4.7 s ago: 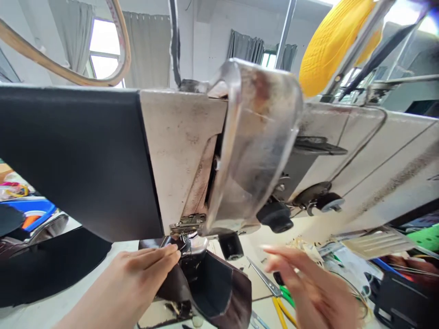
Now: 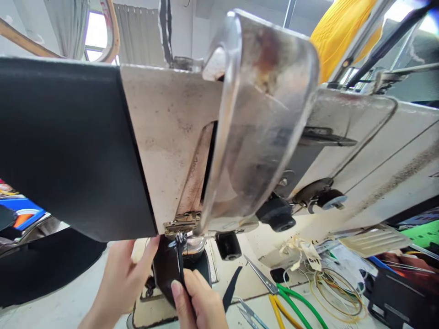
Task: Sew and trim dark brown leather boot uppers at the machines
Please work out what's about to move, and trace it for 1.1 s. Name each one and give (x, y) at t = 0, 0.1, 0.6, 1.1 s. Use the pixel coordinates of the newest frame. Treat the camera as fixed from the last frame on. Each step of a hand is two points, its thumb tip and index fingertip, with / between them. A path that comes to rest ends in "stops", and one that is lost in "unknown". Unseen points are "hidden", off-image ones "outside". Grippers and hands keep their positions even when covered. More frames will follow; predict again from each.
left hand: (162, 236)/(168, 229) (169, 224)/(170, 220) (167, 228)/(164, 226) (161, 243)/(155, 232)
right hand: (177, 277)/(172, 297) (179, 276)/(180, 300) (206, 260)/(200, 266) (209, 237)/(209, 239)

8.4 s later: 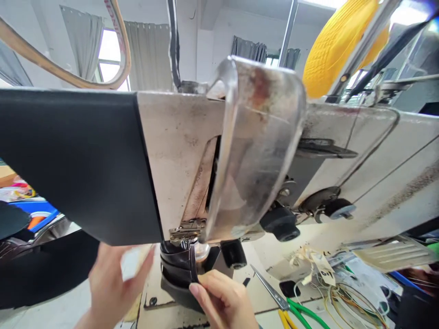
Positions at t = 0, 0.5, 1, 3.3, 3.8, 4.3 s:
dark brown leather boot upper: (185, 274) (193, 277) (185, 279) (184, 275) (189, 274) (196, 275)
right hand: (192, 280)/(197, 307) (192, 280)/(195, 312) (192, 265)/(193, 271) (216, 266)/(190, 241) (193, 258)/(190, 252) (208, 251)/(200, 257)

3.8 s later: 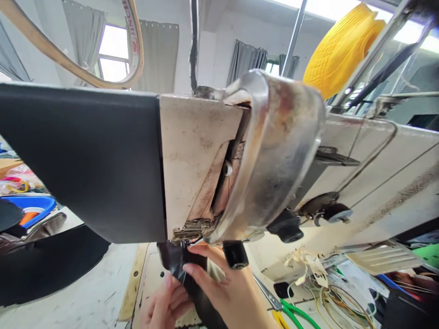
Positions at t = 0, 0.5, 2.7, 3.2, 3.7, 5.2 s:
dark brown leather boot upper: (189, 276) (195, 277) hidden (75, 235) outside outside
scissors with green and yellow handles: (277, 304) (277, 304) (277, 304) (277, 304) (277, 304) outside
right hand: (193, 260)/(189, 254) (207, 254)/(198, 259) unknown

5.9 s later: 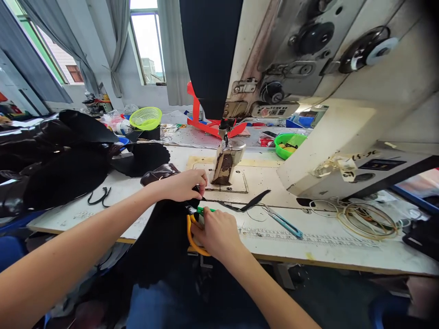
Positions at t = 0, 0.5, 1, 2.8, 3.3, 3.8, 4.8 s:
dark brown leather boot upper: (163, 219) (161, 197) (162, 197) (160, 212) (159, 212) (160, 205) (169, 202)
scissors with green and yellow handles: (196, 218) (205, 209) (205, 219) hidden (199, 257) (192, 241) (213, 212)
left hand: (199, 195)/(199, 197) (172, 214)/(178, 210) (167, 216)/(171, 203) (173, 230)/(177, 220) (173, 220)/(178, 214) (177, 216)/(178, 213) unknown
right hand: (196, 221)/(206, 223) (208, 213)/(216, 217) (212, 226)/(218, 229) unknown

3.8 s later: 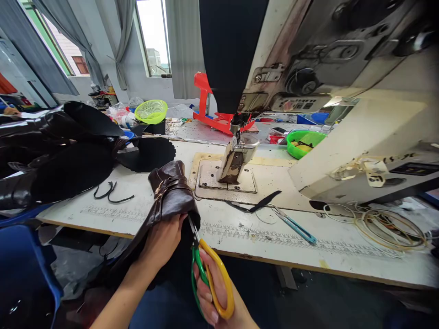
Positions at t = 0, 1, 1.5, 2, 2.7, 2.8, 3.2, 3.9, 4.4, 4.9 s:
dark brown leather boot upper: (166, 203) (175, 202) (182, 201) (176, 214) (180, 219) (177, 221) (177, 222) (180, 219) (180, 210) (186, 207)
scissors with green and yellow handles: (198, 242) (223, 215) (239, 196) (233, 216) (272, 273) (273, 277) (268, 268) (263, 267) (254, 264) (246, 256)

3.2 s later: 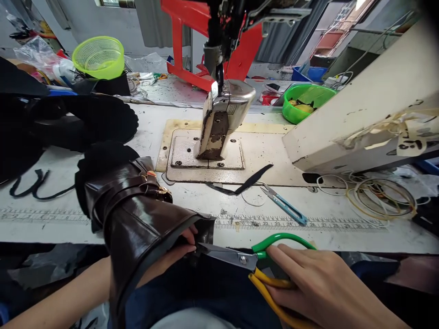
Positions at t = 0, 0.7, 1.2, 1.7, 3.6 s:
dark brown leather boot upper: (137, 219) (140, 215) (142, 203) (149, 198) (160, 202)
scissors with green and yellow handles: (251, 262) (246, 265) (235, 255) (227, 247) (279, 241)
left hand: (190, 242)/(191, 243) (190, 243)/(192, 247) (192, 242)/(190, 240) (196, 243)/(193, 239) (138, 229)/(105, 239)
right hand: (264, 274)/(281, 277) (259, 277)/(274, 278) (248, 269)/(264, 270) (242, 262)/(253, 260) (285, 257)/(288, 253)

